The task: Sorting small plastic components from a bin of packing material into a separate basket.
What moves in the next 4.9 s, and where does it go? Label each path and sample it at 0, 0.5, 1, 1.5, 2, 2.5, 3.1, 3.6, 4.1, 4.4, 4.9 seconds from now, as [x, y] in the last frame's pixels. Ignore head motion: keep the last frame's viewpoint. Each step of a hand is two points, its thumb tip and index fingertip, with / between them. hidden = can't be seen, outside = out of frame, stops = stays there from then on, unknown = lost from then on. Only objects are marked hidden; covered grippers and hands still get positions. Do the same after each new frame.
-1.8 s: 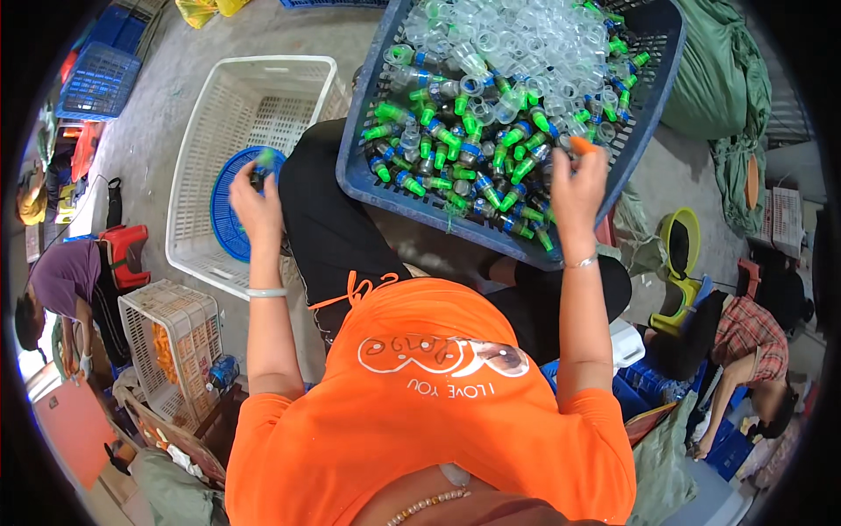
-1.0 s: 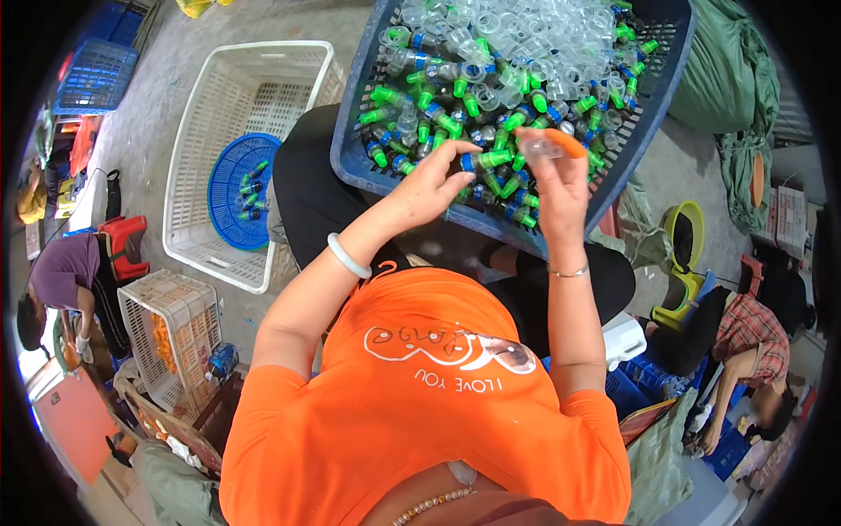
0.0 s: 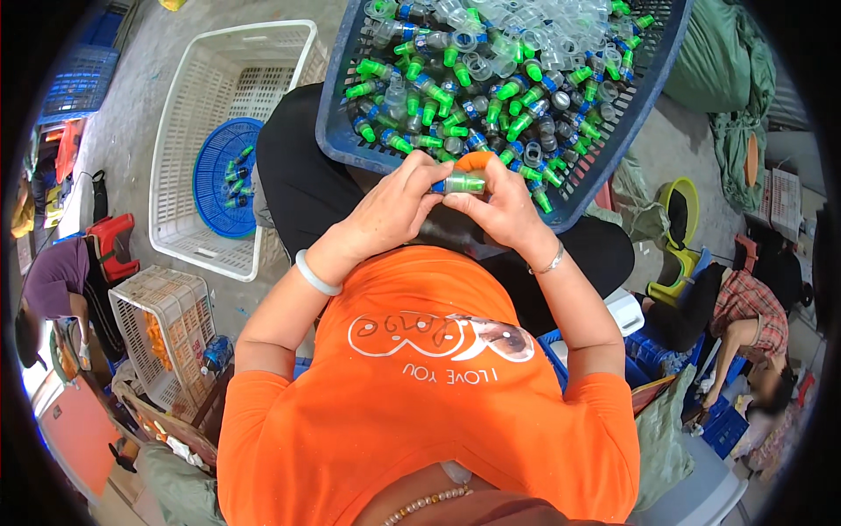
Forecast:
round blue plastic basket: [231, 178] [231, 178] [231, 178] [231, 178] [231, 178] [231, 178] [231, 178] [246, 179] [231, 163] [174, 147] [229, 112]
green and blue plastic nozzle: [456, 185] [233, 146] hidden hidden hidden hidden hidden hidden hidden hidden hidden
clear plastic cap: [468, 185] [235, 143] hidden hidden hidden hidden hidden hidden hidden hidden hidden
green and blue plastic nozzle: hidden hidden hidden [452, 143] [461, 159] [435, 177] hidden hidden hidden hidden hidden
clear plastic cap: hidden [532, 151] [529, 150] [468, 142] [472, 157] [443, 176] hidden hidden hidden hidden hidden
left hand: [436, 198]/[446, 168] [246, 140]/[231, 127] [429, 95]/[441, 77] [444, 129]/[440, 117] [445, 139]/[441, 123] [418, 154]/[421, 137] [221, 187]/[223, 192] [249, 217]/[255, 225] [243, 208]/[245, 205] [190, 214]/[192, 205] [211, 218]/[215, 183]
right hand: [449, 197]/[459, 168] [525, 161]/[540, 143] [534, 150]/[539, 137] [475, 148]/[474, 126] [460, 176]/[459, 152] [428, 193]/[429, 165] [420, 163]/[416, 141] [427, 162]/[421, 153] [425, 161]/[419, 151] [382, 133]/[366, 124] [207, 82]/[199, 64]

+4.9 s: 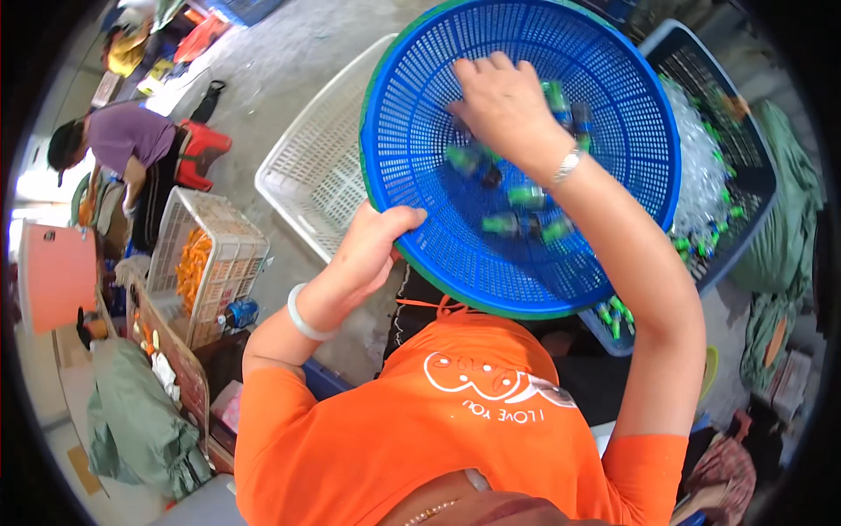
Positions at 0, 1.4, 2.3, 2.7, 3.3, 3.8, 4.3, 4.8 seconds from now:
round blue plastic basket: [520, 158] [352, 96] [393, 161] stops
green and blue plastic nozzle: hidden [656, 250] [577, 287] [548, 250] [563, 272] [572, 275] [560, 292] [540, 294]
left hand: [420, 213]/[433, 186] [326, 156]/[325, 148] [384, 176]/[378, 169] [549, 260]/[543, 241] [566, 282]/[566, 265] [561, 261]/[563, 260] [559, 299]/[567, 280] [530, 294]/[536, 279]
right hand: [462, 101]/[465, 81] [675, 235]/[665, 217] [582, 282]/[586, 262] [538, 272]/[564, 237] [563, 275]/[581, 242] [581, 284]/[586, 266] [570, 297]/[560, 306] [534, 309]/[549, 287]

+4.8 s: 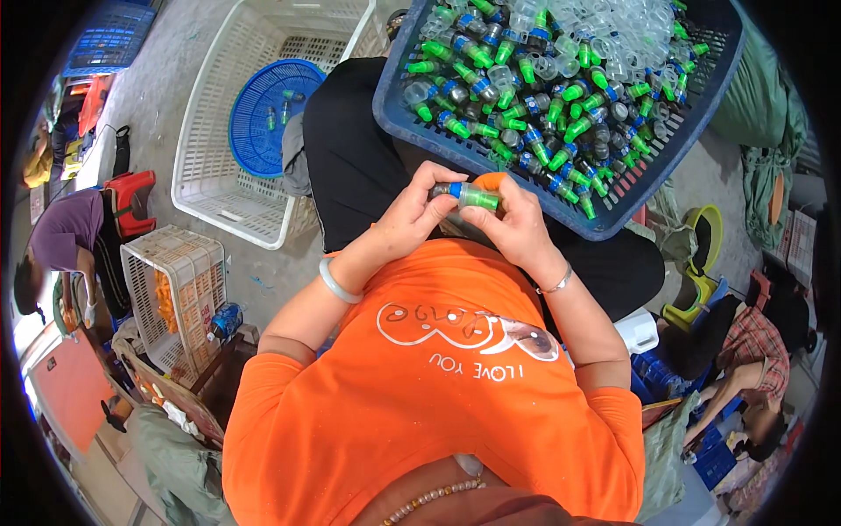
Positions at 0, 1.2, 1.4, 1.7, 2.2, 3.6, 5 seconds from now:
green and blue plastic nozzle: hidden [455, 100] [491, 125] [503, 145] [477, 141] hidden hidden
clear plastic cap: hidden [542, 118] [511, 127] [515, 148] [496, 144] hidden hidden
left hand: [452, 199]/[457, 178] [464, 107]/[459, 84] [474, 122]/[472, 108] [481, 130]/[484, 128] [484, 151]/[483, 124] [462, 57]/[475, 39] [483, 141]/[489, 117]
right hand: [463, 216]/[477, 183] [549, 125]/[551, 110] [517, 133]/[515, 113] [502, 155]/[505, 130] [499, 134]/[488, 155] [546, 80]/[554, 79] [501, 147]/[489, 174]

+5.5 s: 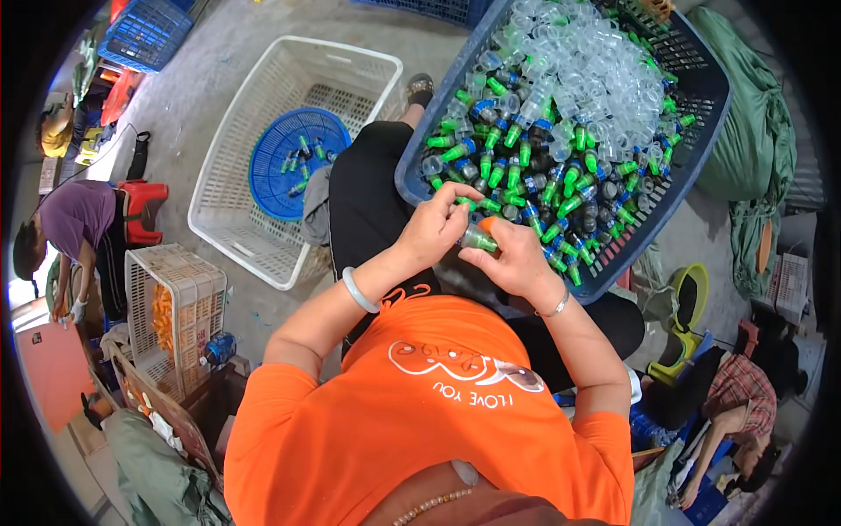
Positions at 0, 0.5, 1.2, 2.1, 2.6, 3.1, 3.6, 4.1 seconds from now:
green and blue plastic nozzle: [477, 239] [311, 138] hidden hidden hidden hidden hidden hidden
clear plastic cap: [484, 242] [314, 136] hidden hidden hidden hidden hidden hidden
green and blue plastic nozzle: hidden hidden [470, 168] [492, 206] [440, 196] hidden hidden hidden
clear plastic cap: hidden hidden [533, 116] [506, 208] [451, 194] hidden hidden hidden
green and blue plastic nozzle: hidden hidden hidden hidden hidden [454, 155] [477, 170] [482, 201]
clear plastic cap: hidden hidden hidden hidden hidden [475, 181] [509, 183] [493, 201]
left hand: [468, 210]/[473, 198] [321, 132]/[306, 122] [478, 172]/[470, 159] [485, 210]/[483, 195] [430, 209]/[426, 186] [446, 171]/[443, 158] [474, 163]/[478, 155] [477, 172]/[479, 174]
right hand: [467, 256]/[481, 228] [482, 132]/[491, 107] [527, 135]/[545, 121] [501, 213]/[502, 200] [463, 212]/[474, 205] [468, 195]/[483, 171] [531, 182]/[523, 171] [496, 203]/[494, 189]

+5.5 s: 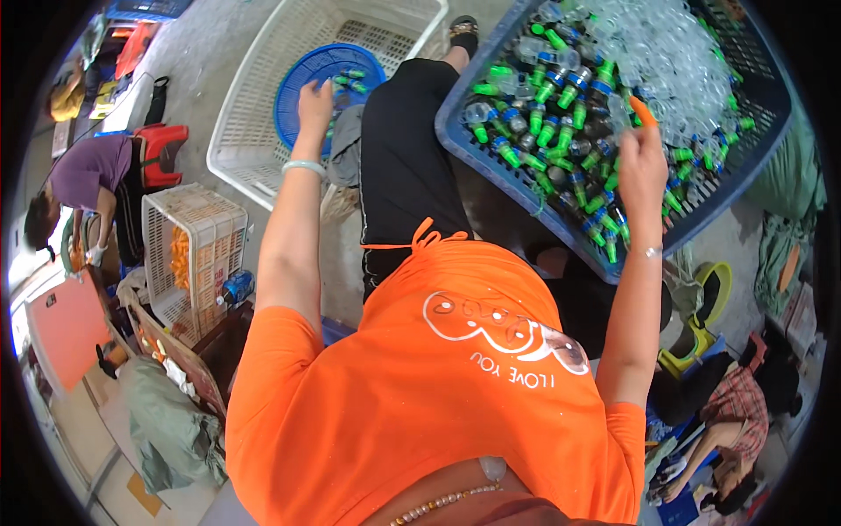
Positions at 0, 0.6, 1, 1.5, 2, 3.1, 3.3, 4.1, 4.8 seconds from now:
green and blue plastic nozzle: hidden hidden [548, 161] [537, 169] [396, 78] hidden hidden hidden hidden
clear plastic cap: [620, 113] [598, 165] [564, 166] [551, 175] [408, 73] hidden hidden hidden hidden
green and blue plastic nozzle: hidden hidden hidden hidden hidden [530, 111] [523, 126] [520, 170] hidden
clear plastic cap: hidden hidden hidden hidden [528, 100] [552, 142] [535, 148] [528, 171] hidden
left hand: [329, 78]/[320, 80] [511, 123]/[521, 109] [539, 160]/[541, 147] [532, 183]/[541, 149] [414, 99]/[408, 73] [531, 113]/[534, 110] [519, 106]/[532, 113] [515, 127]/[520, 114] [433, 81]/[423, 59]
right hand: [624, 130]/[630, 119] [608, 163]/[611, 141] [569, 172]/[572, 149] [551, 176]/[552, 161] [525, 110]/[531, 101] [557, 138]/[564, 137] [549, 143]/[553, 138] [518, 173]/[528, 159] [514, 110]/[526, 97]

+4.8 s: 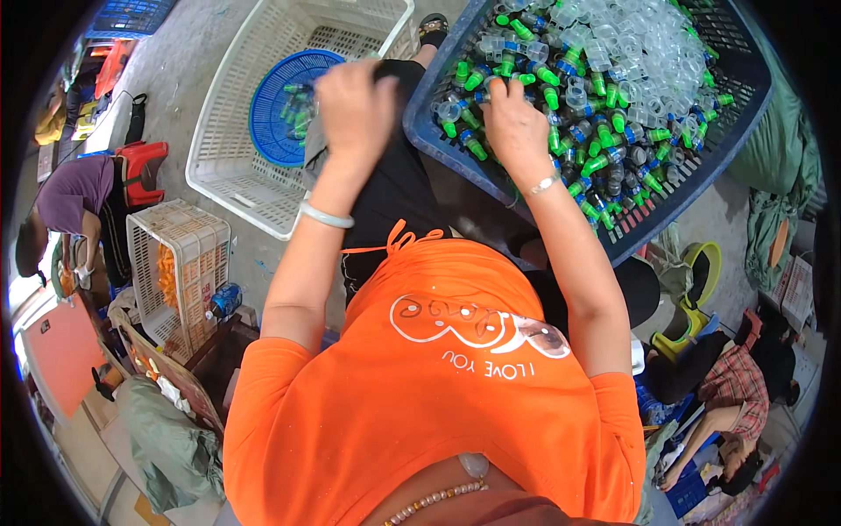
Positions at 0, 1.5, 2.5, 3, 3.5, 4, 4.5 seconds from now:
green and blue plastic nozzle: hidden [510, 98] [474, 148] hidden hidden hidden hidden
clear plastic cap: hidden [551, 121] [482, 151] hidden hidden hidden hidden
clear plastic cap: hidden hidden hidden hidden [569, 144] [523, 155] [533, 167]
left hand: [398, 82]/[386, 60] [502, 111]/[509, 91] [471, 128]/[476, 105] [384, 100]/[385, 83] [470, 149]/[479, 130] [502, 172]/[501, 144] [511, 181]/[510, 144]
right hand: [483, 103]/[494, 89] [556, 121]/[557, 112] [478, 155]/[484, 160] [559, 95]/[576, 81] [575, 136]/[579, 128] [531, 164]/[535, 145] [533, 170]/[531, 155]

